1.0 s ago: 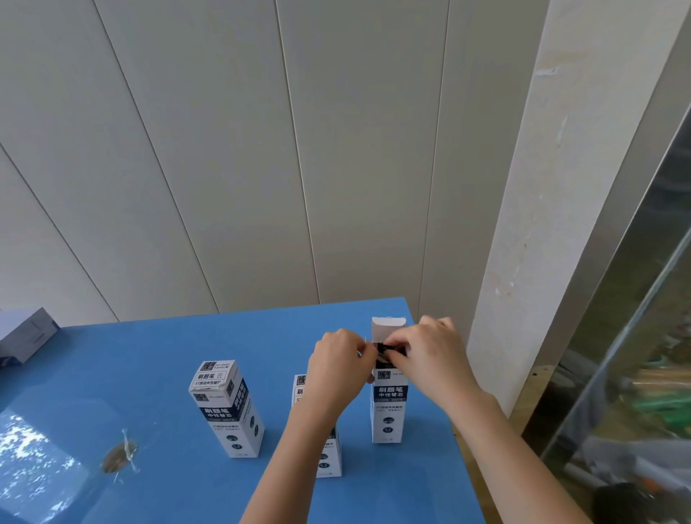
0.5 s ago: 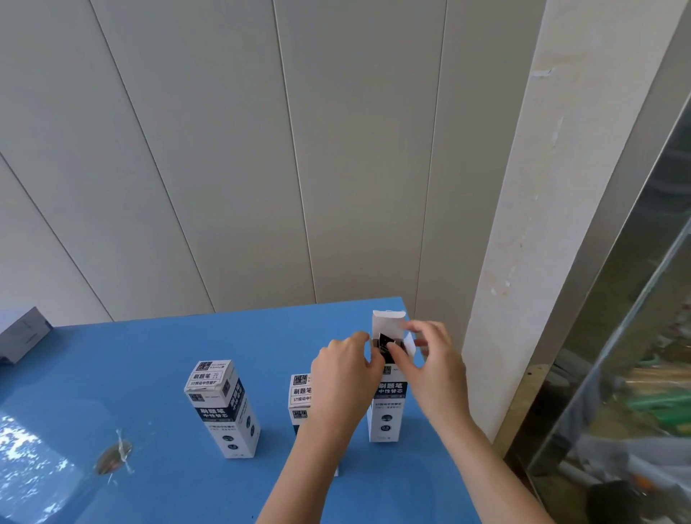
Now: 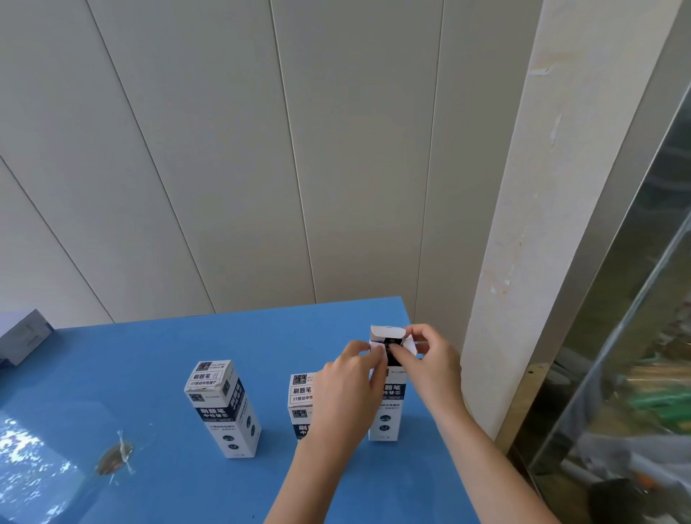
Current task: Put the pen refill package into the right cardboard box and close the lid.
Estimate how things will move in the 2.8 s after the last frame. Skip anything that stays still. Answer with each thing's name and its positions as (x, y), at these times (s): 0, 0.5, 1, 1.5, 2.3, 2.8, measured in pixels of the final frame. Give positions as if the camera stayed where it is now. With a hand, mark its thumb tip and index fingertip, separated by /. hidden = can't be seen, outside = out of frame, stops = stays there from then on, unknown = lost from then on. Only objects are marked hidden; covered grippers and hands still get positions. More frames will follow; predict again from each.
white and navy pen refill box: (389, 395) (385, 396) (383, 394) (387, 397) (382, 407) (349, 429)
white and navy pen refill box: (223, 409) (223, 409) (223, 409) (223, 409) (223, 409) (248, 423)
left hand: (390, 352)/(388, 358) (379, 350)/(378, 360) (376, 325)/(385, 321) (391, 350)/(398, 341) (213, 393)/(182, 369) (265, 456)/(257, 410)
right hand: (389, 339)/(396, 335) (394, 347)/(380, 336) (390, 342)/(372, 337) (392, 339)/(381, 325) (382, 426)/(383, 391) (349, 448)/(348, 408)

